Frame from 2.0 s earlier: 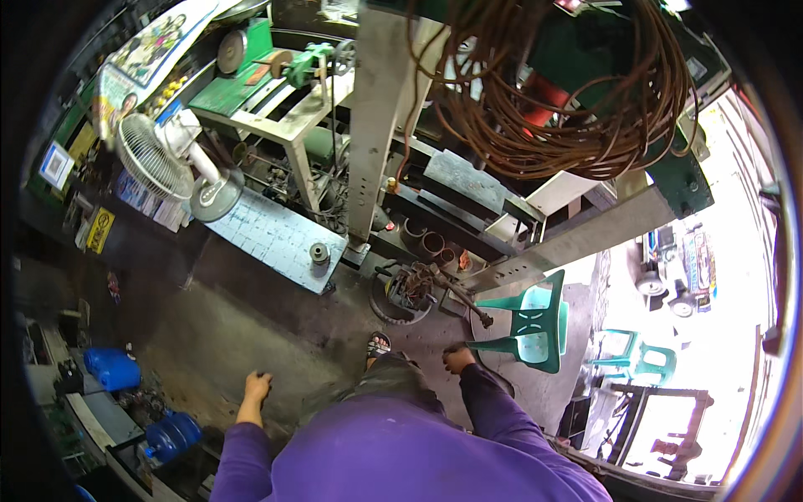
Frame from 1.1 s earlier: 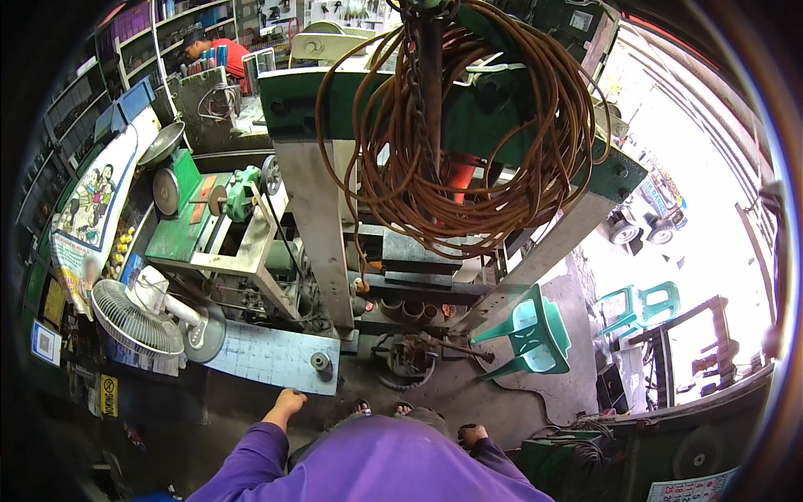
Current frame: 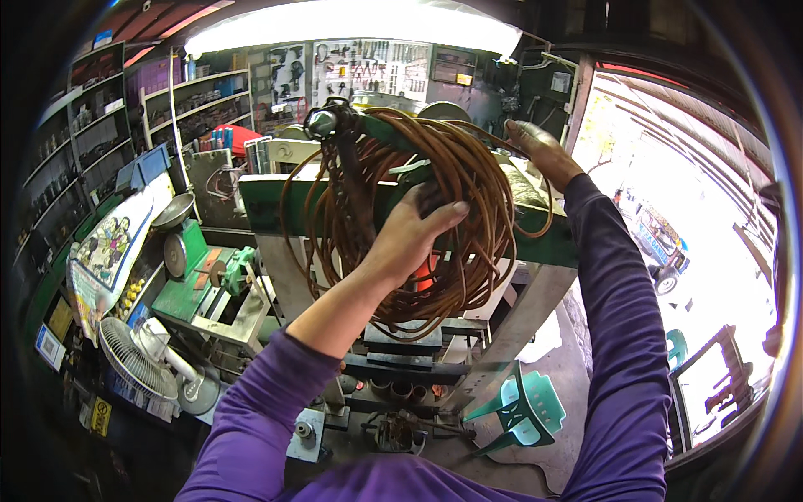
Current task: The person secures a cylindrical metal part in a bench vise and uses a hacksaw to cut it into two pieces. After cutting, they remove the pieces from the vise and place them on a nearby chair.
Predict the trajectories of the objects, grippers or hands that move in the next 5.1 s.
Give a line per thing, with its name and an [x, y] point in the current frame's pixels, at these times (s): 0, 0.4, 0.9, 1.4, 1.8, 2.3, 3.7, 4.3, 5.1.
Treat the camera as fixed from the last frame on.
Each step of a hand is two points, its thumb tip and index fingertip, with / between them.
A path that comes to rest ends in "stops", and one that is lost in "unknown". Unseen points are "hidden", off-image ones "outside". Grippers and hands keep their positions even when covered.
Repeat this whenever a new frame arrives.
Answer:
coiled orange extension cord: [412, 226] [405, 220] [428, 226] [463, 213] [412, 180] [430, 244] [382, 198] [300, 253] [261, 254]
left hand: [461, 204]/[454, 188] [430, 172]/[462, 168] [316, 394]/[323, 367] [199, 419]/[205, 415] [232, 307]/[225, 270] [322, 198]/[309, 166] [311, 115]/[299, 80] [251, 128]/[238, 106] [226, 134]/[217, 111]
right hand: [504, 122]/[513, 129] [447, 202]/[485, 132] [481, 175]/[491, 142] [472, 110]/[475, 94] [368, 69]/[384, 51] [375, 178]/[345, 117] [347, 110]/[348, 79] [378, 94]/[397, 97] [308, 160]/[318, 140]

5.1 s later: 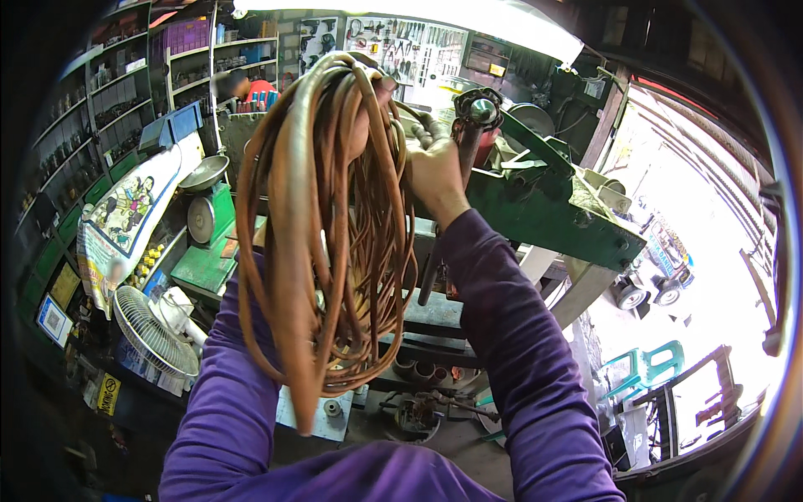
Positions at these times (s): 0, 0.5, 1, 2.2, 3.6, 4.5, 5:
coiled orange extension cord: [329, 226] [194, 257] hidden hidden hidden [55, 409] [68, 394]
left hand: [358, 89]/[354, 61] [256, 57]/[254, 25] unknown
right hand: [411, 136]/[414, 117] [382, 171]/[380, 126] [421, 403]/[414, 397] outside unknown

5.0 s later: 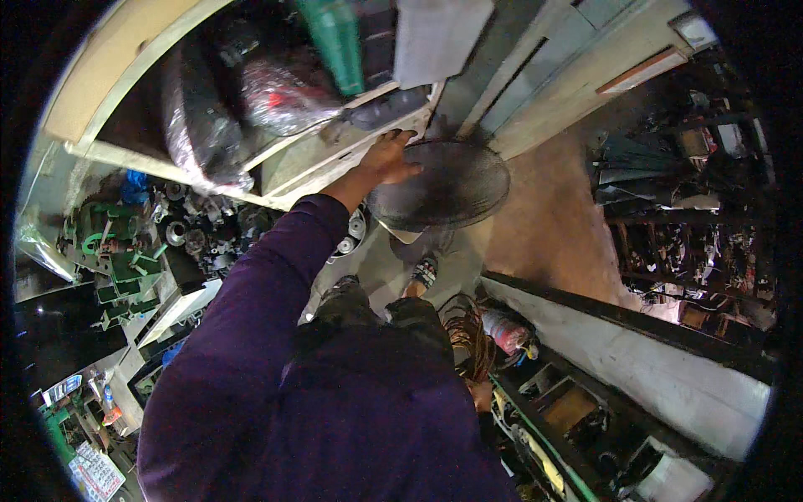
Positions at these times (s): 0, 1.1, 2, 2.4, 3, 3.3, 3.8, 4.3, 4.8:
coiled orange extension cord: [467, 339] [497, 319] [494, 326] [471, 325] [480, 328] [494, 325] [450, 319] [393, 247] [384, 242]
pedestal fan with dark grille and cream base: [439, 186] [459, 196] [488, 215] [483, 199] stops
cream wooden drawer: [345, 169] [345, 169] [345, 169] [345, 169] [352, 167] [362, 183] [374, 195] [368, 191] [368, 191]
left hand: [420, 167]/[412, 132] [461, 192]/[438, 160] [513, 219]/[491, 189] [337, 196]/[344, 190] [335, 197]/[340, 179] [363, 206]/[359, 194] [373, 240]/[372, 242] [299, 282]/[313, 281] [314, 289]/[328, 274]
right hand: [464, 379]/[466, 373] [495, 345]/[496, 340] [493, 355]/[497, 347] [475, 357]/[481, 347] [488, 362]/[496, 358] [500, 363]/[509, 359] [481, 357]/[482, 344] [449, 265]/[429, 246] [453, 215]/[432, 210]

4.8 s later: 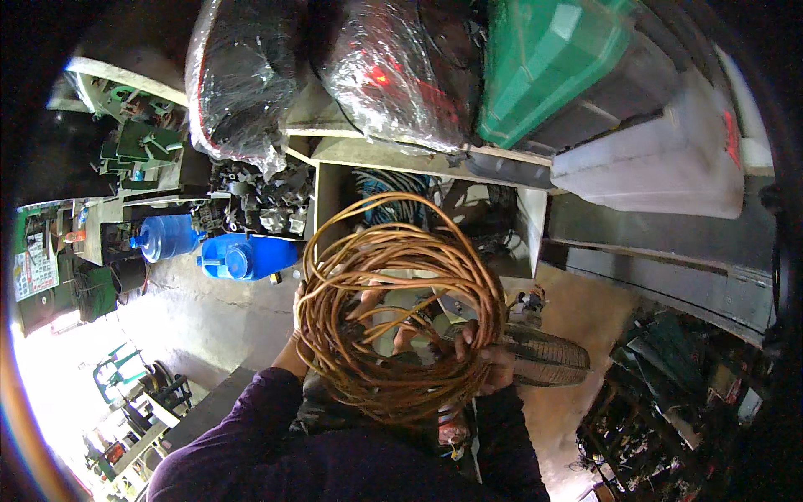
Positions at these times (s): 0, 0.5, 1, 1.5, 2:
coiled orange extension cord: [399, 316] [405, 270] [415, 242] [421, 218] [414, 215]
left hand: [304, 287]/[328, 281] [322, 243]/[341, 242] [344, 218]/[357, 218] [350, 184]/[350, 187] [342, 239]/[334, 230]
right hand: [485, 353]/[470, 324] [492, 278]/[482, 269] [490, 245]/[483, 249] [483, 204]/[491, 199] [457, 237]/[478, 224]

